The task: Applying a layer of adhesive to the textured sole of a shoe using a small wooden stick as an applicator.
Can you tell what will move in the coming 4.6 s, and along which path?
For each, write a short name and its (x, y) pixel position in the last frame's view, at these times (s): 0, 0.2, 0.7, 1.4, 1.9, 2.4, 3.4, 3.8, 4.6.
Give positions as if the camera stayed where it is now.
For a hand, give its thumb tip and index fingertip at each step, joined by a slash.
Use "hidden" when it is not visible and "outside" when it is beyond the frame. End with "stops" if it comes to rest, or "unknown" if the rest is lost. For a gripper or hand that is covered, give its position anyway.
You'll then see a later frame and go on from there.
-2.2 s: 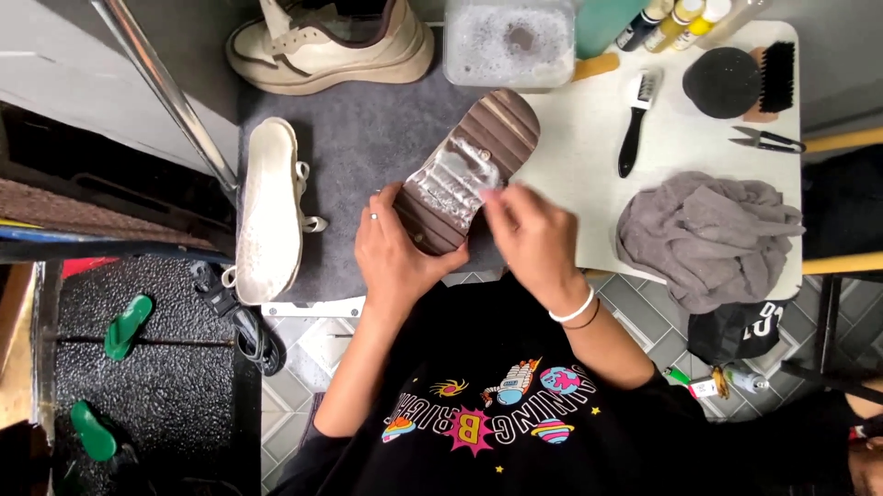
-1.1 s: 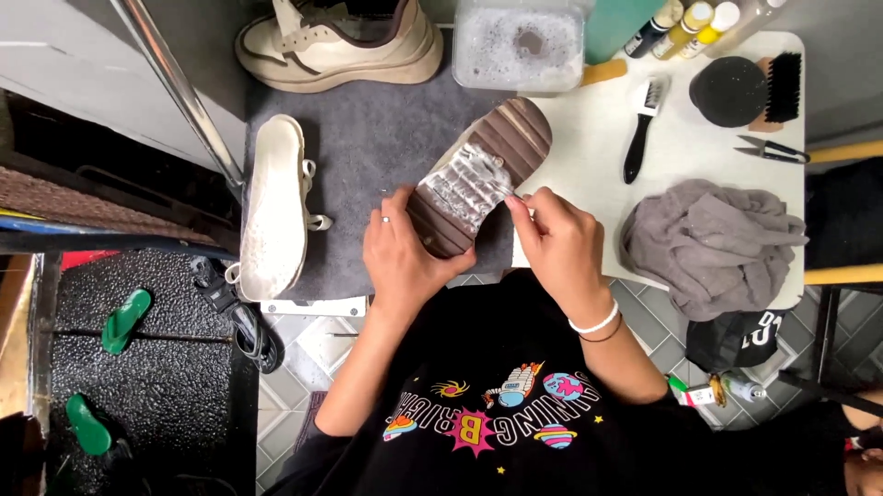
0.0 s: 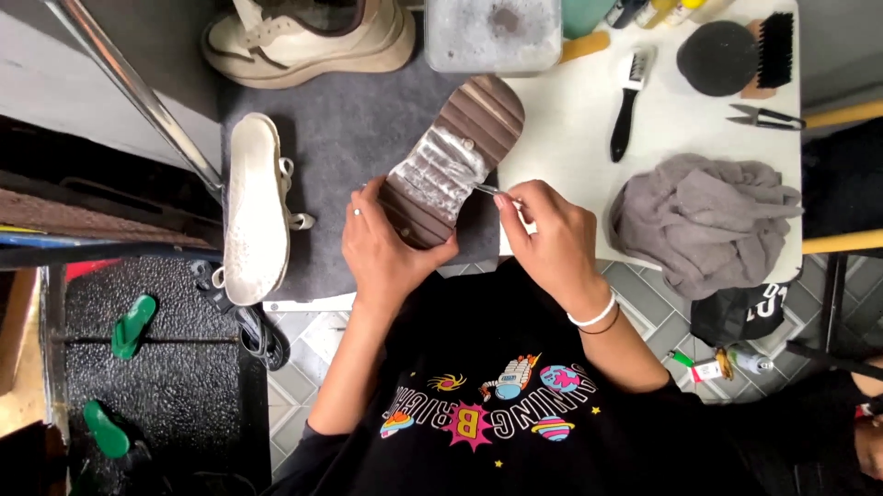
small thin toothbrush-like applicator: (493, 192) (481, 161) (498, 187) (500, 176) (491, 187) (487, 183) (479, 197) (486, 204) (479, 224)
right hand: (497, 198)/(509, 203) (493, 175)/(503, 187) (512, 199)/(516, 210) (508, 183)/(513, 182) (504, 196)/(499, 187) (494, 187)/(490, 185) (486, 207)/(487, 216) (503, 213)/(500, 223) (494, 227)/(494, 242)

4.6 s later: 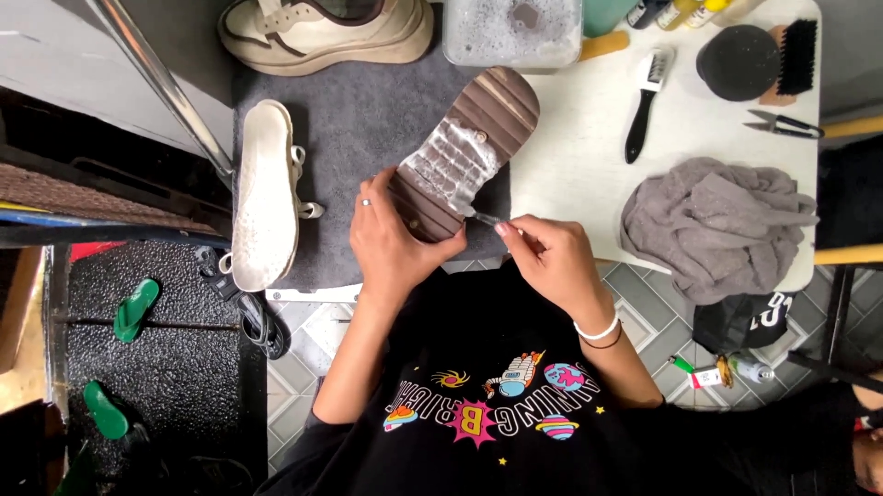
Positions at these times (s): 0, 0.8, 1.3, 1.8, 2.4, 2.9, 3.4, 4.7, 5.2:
small thin toothbrush-like applicator: (490, 220) (499, 197) (491, 194) (485, 207) (492, 227) (434, 198) (456, 213) (445, 204) (476, 224)
left hand: (469, 228)/(394, 172) (469, 230)/(391, 172) (467, 228)/(393, 171) (468, 229)/(393, 172) (468, 230)/(394, 173) (458, 218)/(373, 176) (465, 230)/(376, 175) stops
right hand: (504, 224)/(503, 240) (514, 208)/(510, 221) (506, 207)/(507, 219) (499, 215)/(503, 232) (508, 234)/(510, 251) (444, 211)/(461, 227) (467, 225)/(487, 245) (457, 216)/(472, 235) (483, 239)/(504, 256)

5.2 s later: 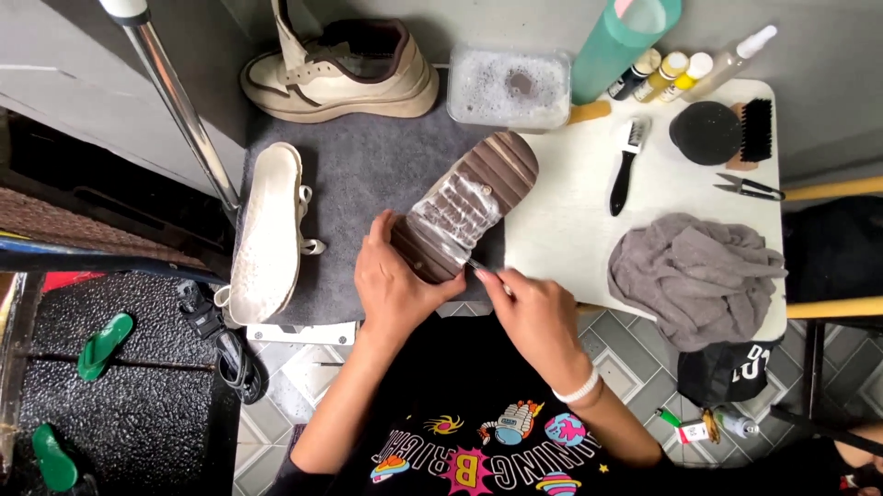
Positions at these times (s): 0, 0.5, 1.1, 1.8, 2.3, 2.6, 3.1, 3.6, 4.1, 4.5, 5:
small thin toothbrush-like applicator: (473, 265) (482, 267) (470, 254) (448, 225) (459, 229) (494, 254) (493, 244) (500, 238) (494, 221) (478, 197) (475, 195)
left hand: (464, 271)/(385, 210) (462, 274)/(387, 211) (461, 277)/(388, 209) (461, 277)/(388, 208) (463, 274)/(396, 210) (463, 273)/(395, 211) (462, 271)/(399, 212) (459, 272)/(397, 214) (456, 269)/(396, 213) (460, 271)/(400, 215) (462, 272)/(402, 219)
right hand: (480, 278)/(500, 296) (490, 281)/(505, 301) (477, 269)/(495, 286) (454, 238)/(474, 261) (466, 241)/(485, 261) (504, 265)/(518, 292) (500, 256)/(518, 280) (507, 248)/(523, 273) (500, 233)/(521, 260) (486, 206)/(506, 234) (483, 206)/(503, 235)

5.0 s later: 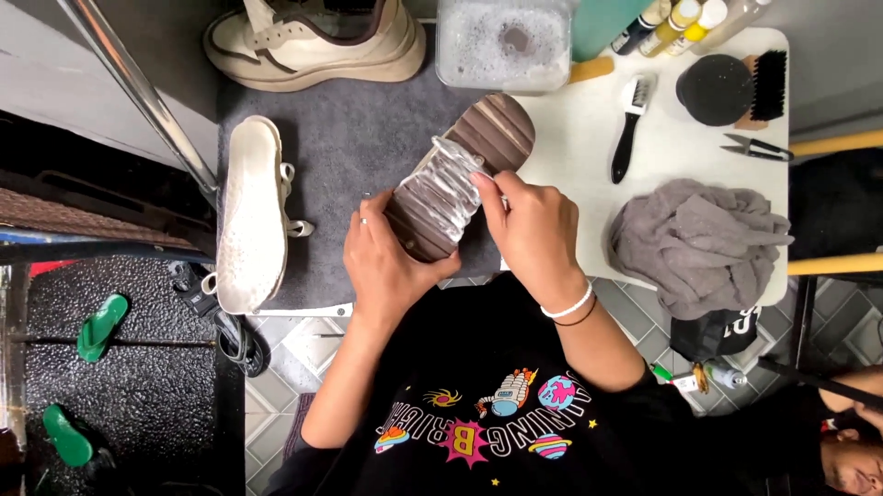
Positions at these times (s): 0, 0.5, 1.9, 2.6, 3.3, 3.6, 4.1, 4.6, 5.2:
small thin toothbrush-like applicator: (469, 168) (470, 165) (523, 203) (519, 213) (502, 215) (497, 223) (473, 235) (471, 221) (458, 215)
left hand: (458, 250)/(391, 197) (455, 245)/(390, 194) (459, 247)/(389, 195) (459, 262)/(391, 208) (463, 261)/(391, 209) (463, 261)/(391, 210) (465, 259)/(389, 206) (467, 255)/(371, 202) (467, 256)/(378, 208)
right hand: (478, 180)/(500, 210) (482, 177)/(503, 210) (533, 216)/(543, 246) (531, 232)/(524, 231) (514, 233)/(507, 231) (505, 238)/(499, 240) (480, 250)/(475, 253) (480, 233)/(474, 235) (467, 226)/(460, 228)

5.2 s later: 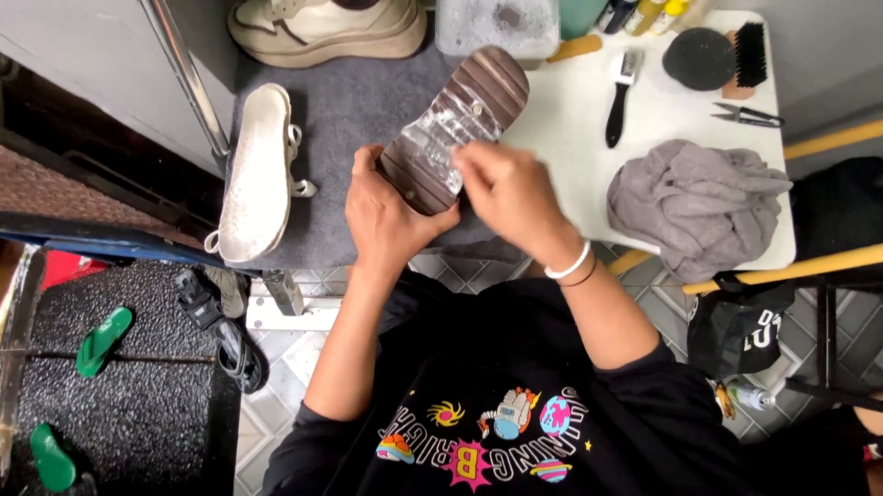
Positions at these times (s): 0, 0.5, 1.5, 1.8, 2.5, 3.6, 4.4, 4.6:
small thin toothbrush-like applicator: (453, 152) (529, 19) (535, 20) (554, 27) (544, 66) (463, 146) stops
right hand: (461, 163)/(455, 167) (548, 16)/(536, 29) (543, 22)/(536, 28) (560, 37)/(557, 29) (561, 78)/(550, 85) (469, 164)/(464, 163) (470, 170)/(462, 171) (465, 171)/(460, 169)

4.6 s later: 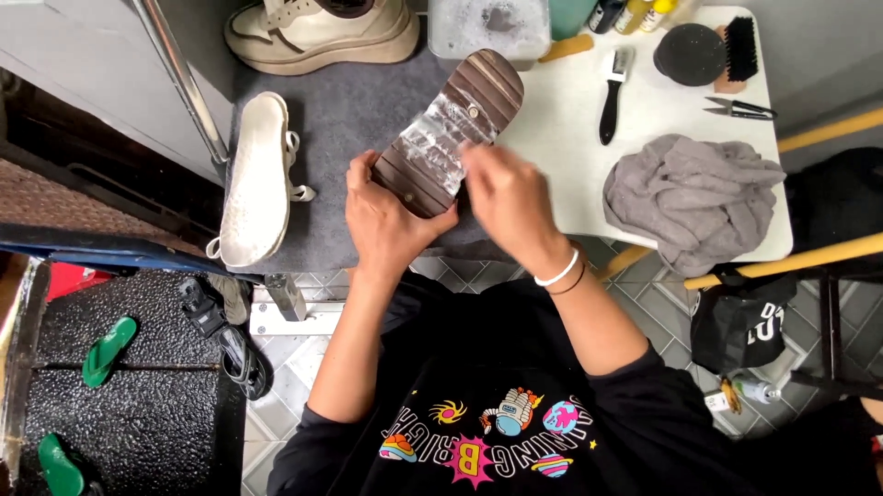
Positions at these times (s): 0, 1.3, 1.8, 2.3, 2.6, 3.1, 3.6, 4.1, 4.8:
small thin toothbrush-like applicator: (457, 146) (486, 154) (489, 160) (488, 169) (468, 195) (471, 188) (467, 195) (474, 179) (463, 172)
right hand: (463, 170)/(458, 168) (489, 168)/(487, 171) (500, 175)/(493, 174) (497, 184)/(493, 186) (482, 209)/(471, 207) (486, 202)/(480, 205) (486, 209)/(480, 212) (489, 194)/(479, 188) (477, 190)/(464, 182)

